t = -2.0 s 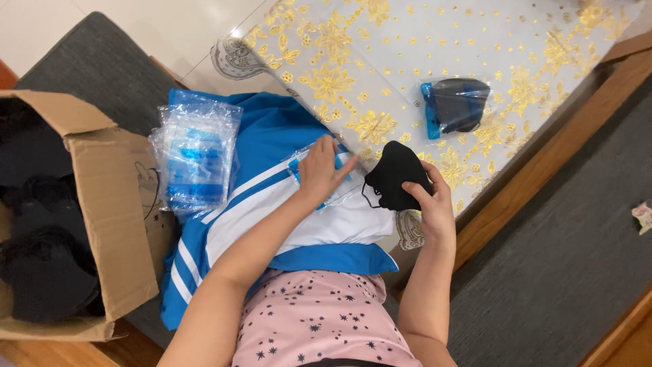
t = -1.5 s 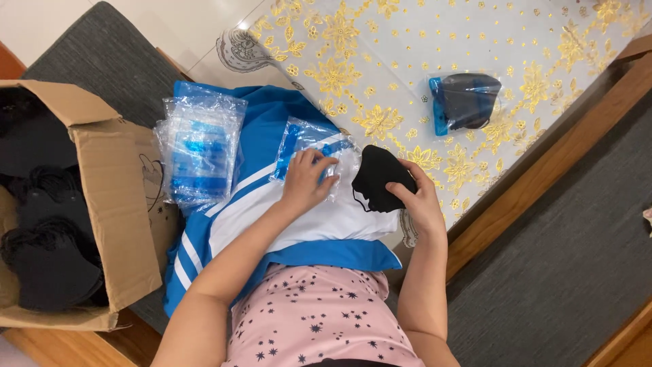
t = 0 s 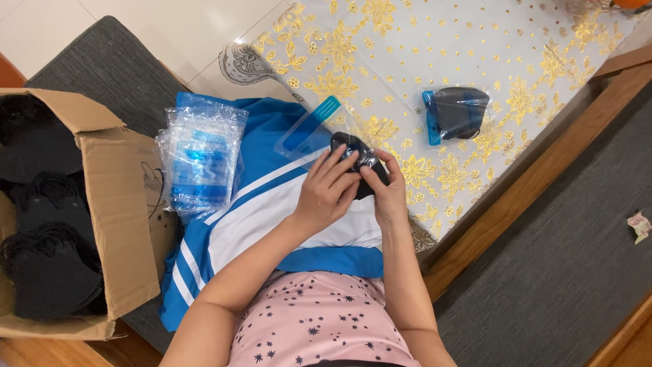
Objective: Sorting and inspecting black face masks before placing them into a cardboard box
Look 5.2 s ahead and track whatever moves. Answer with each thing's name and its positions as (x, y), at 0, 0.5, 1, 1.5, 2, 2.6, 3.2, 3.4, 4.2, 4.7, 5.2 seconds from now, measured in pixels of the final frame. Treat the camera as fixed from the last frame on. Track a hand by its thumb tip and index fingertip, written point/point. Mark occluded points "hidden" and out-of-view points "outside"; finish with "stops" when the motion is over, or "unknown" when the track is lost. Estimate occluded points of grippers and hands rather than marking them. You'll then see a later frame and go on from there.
small stack of black masks: (362, 163) (340, 158) (350, 155) (333, 165) (354, 132) (365, 115) (373, 119) (395, 108) (445, 104) (455, 108) (455, 108)
clear plastic bag with blue print: (324, 136) (305, 136) (340, 150) (327, 165) (350, 135) (365, 118) (371, 121) (390, 108) (442, 107) (452, 110) (452, 110)
left hand: (358, 181)/(359, 178) (321, 165)/(316, 144) (302, 161)/(313, 140) (325, 174)/(326, 151) (329, 148)/(316, 105) (358, 120)/(370, 92) (362, 121)/(375, 98) (358, 119)/(352, 70) (204, 194)/(195, 177) outside (41, 277)/outside
right hand: (364, 168)/(374, 151) (345, 173)/(356, 150) (364, 154)/(374, 138) (345, 157)/(361, 133) (352, 156)/(382, 123) (365, 134)/(386, 103) (363, 136)/(383, 111) (392, 118)/(409, 111) (441, 111)/(474, 121) (334, 184)/(335, 176) (324, 183)/(321, 176)

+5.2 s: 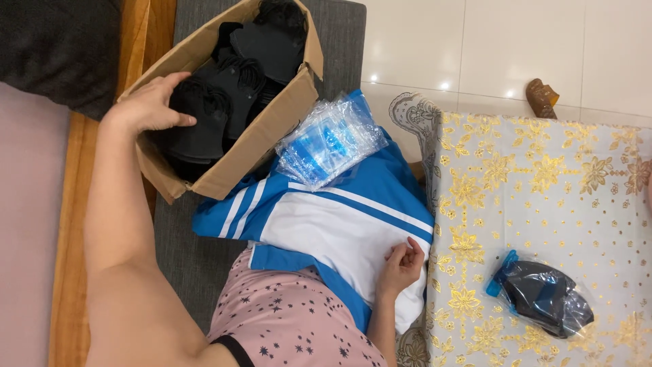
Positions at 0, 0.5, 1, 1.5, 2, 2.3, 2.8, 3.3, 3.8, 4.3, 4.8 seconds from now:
thick stack of black masks: (194, 124) (196, 124) (205, 86) (466, 213) (482, 232) (471, 230) (472, 230) (472, 235) (423, 223) (420, 217) (397, 210)
left hand: (191, 122)/(186, 72) (193, 123)/(172, 86) (201, 99)/(193, 68) (458, 224)/(446, 159) (472, 235)/(530, 244) (469, 237)/(517, 241) (474, 239)/(521, 245) (454, 239)/(506, 217) (432, 238)/(430, 227) (426, 234)/(417, 214) (408, 228)/(402, 208)
right hand: (404, 245)/(407, 239) (404, 244)/(404, 238) (404, 242)/(406, 236) (455, 236)/(480, 234) (466, 254)/(495, 249) (468, 253)/(493, 246) (467, 258)/(493, 244) (467, 254)/(486, 248) (435, 241)/(450, 234) (447, 245)/(472, 234) (454, 238)/(454, 234)

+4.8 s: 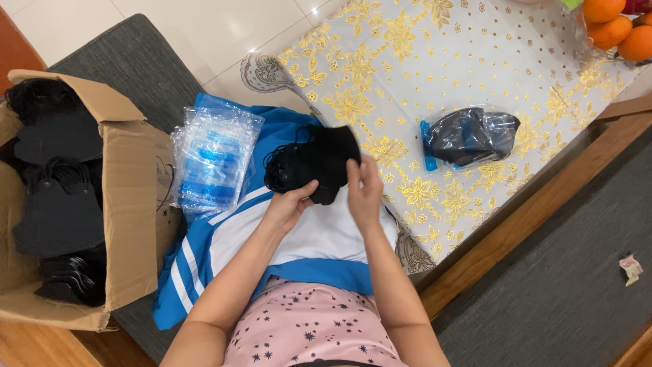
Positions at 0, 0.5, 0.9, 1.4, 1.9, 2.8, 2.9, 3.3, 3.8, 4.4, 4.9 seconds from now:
thick stack of black masks: (304, 171) (284, 164) (294, 164) (308, 172) (302, 170) (281, 161) (280, 161) (292, 162) (303, 168) (306, 174) (293, 170)
single black face mask: (336, 149) (356, 129) (355, 130) (356, 132) (356, 132) hidden hidden hidden hidden hidden hidden
left hand: (318, 181)/(307, 166) (299, 173)/(287, 162) (307, 176)/(299, 163) (322, 183)/(314, 168) (322, 180)/(308, 165) (295, 174)/(283, 161) (295, 175)/(283, 161) (304, 175)/(294, 159) (315, 179)/(308, 161) (326, 189)/(317, 167) (320, 185)/(311, 166)
right hand: (352, 161)/(351, 158) (371, 139)/(375, 138) (369, 143)/(383, 136) (358, 169)/(354, 157) (335, 180)/(335, 164) (369, 143)/(369, 142) (369, 143)/(370, 141) (368, 147)/(379, 139) (347, 166)/(348, 154) (336, 175)/(345, 152) (328, 185)/(323, 178)

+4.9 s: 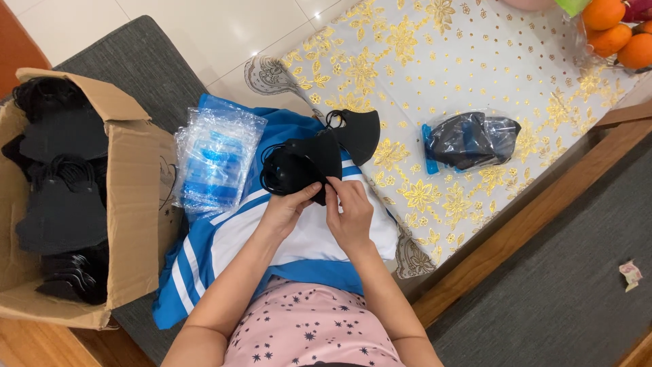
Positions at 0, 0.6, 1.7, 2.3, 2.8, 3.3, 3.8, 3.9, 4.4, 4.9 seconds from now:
thick stack of black masks: (295, 171) (285, 163) (309, 174) (300, 171) (294, 162) (284, 165) (287, 168) (284, 169) (269, 159) (274, 154)
single black face mask: (319, 158) (357, 132) (357, 132) (357, 132) (357, 132) hidden hidden hidden hidden hidden
single black face mask: hidden hidden hidden hidden (312, 181) (358, 125) stops
left hand: (323, 186)/(314, 167) (302, 177)/(288, 162) (324, 189)/(315, 167) (322, 187)/(311, 167) (312, 184)/(303, 168) (301, 179)/(289, 164) (304, 183)/(292, 165) (301, 183)/(291, 165) (284, 173)/(274, 155) (285, 167)/(280, 152)
right hand: (331, 186)/(325, 179) (369, 144)/(367, 143) (361, 162)/(355, 150) (335, 180)/(336, 161) (337, 175)/(330, 169) (369, 143)/(369, 138) (370, 145)/(380, 137) (370, 145)/(382, 136) (370, 147)/(374, 138) (370, 145)/(375, 137)

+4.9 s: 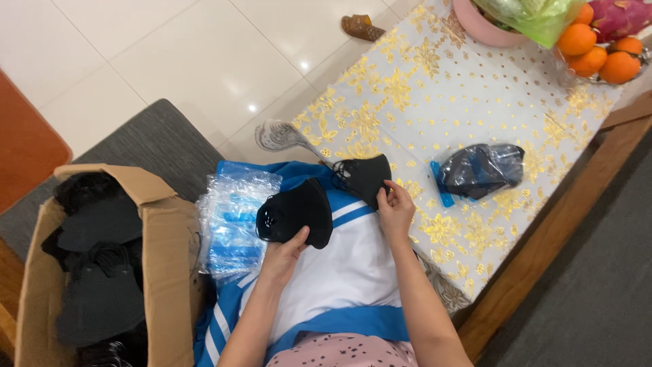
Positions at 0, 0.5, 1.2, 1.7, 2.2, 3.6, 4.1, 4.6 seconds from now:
thick stack of black masks: (295, 214) (322, 229) (320, 242) (302, 236) (306, 233) (325, 250) stops
single black face mask: hidden hidden (339, 227) (366, 177) (366, 177) (375, 192) stops
left hand: (307, 226)/(300, 211) (337, 238)/(326, 221) (341, 249)/(328, 234) (322, 245)/(307, 228) (324, 243)/(310, 226) (342, 260)/(332, 245) (341, 256)/(328, 239) (344, 256)/(330, 238)
right hand: (383, 190)/(386, 182) (359, 221)/(365, 198) (350, 248)/(345, 239) (381, 187)/(381, 184) (380, 186)/(388, 179) (359, 241)/(358, 222) (355, 245)/(356, 237) (354, 243)/(359, 238)

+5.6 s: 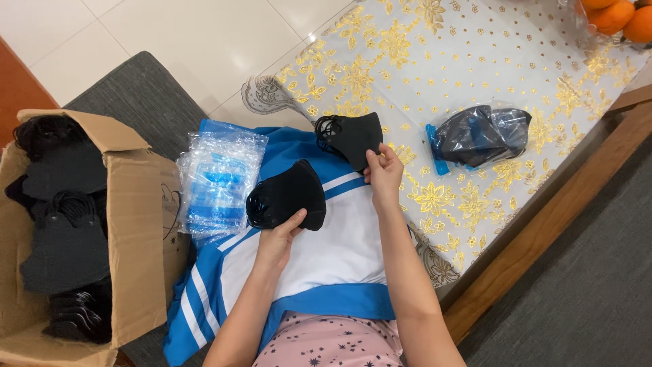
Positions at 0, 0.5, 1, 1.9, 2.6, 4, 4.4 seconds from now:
thick stack of black masks: (288, 197) (293, 197) (299, 201) (295, 201) (294, 196) (300, 198) (308, 205)
single black face mask: hidden hidden hidden hidden (305, 206) (358, 137) (358, 137)
left hand: (310, 207)/(296, 193) (312, 209)/(299, 193) (315, 211)/(306, 194) (318, 213)/(303, 195) (313, 212)/(302, 196) (313, 208)/(308, 192) (323, 210)/(314, 195)
right hand: (370, 153)/(373, 146) (373, 153)/(385, 142) (347, 185)/(344, 178) (325, 207)/(328, 191) (335, 198)/(328, 193) (353, 171)/(350, 164) (334, 184)/(335, 166)

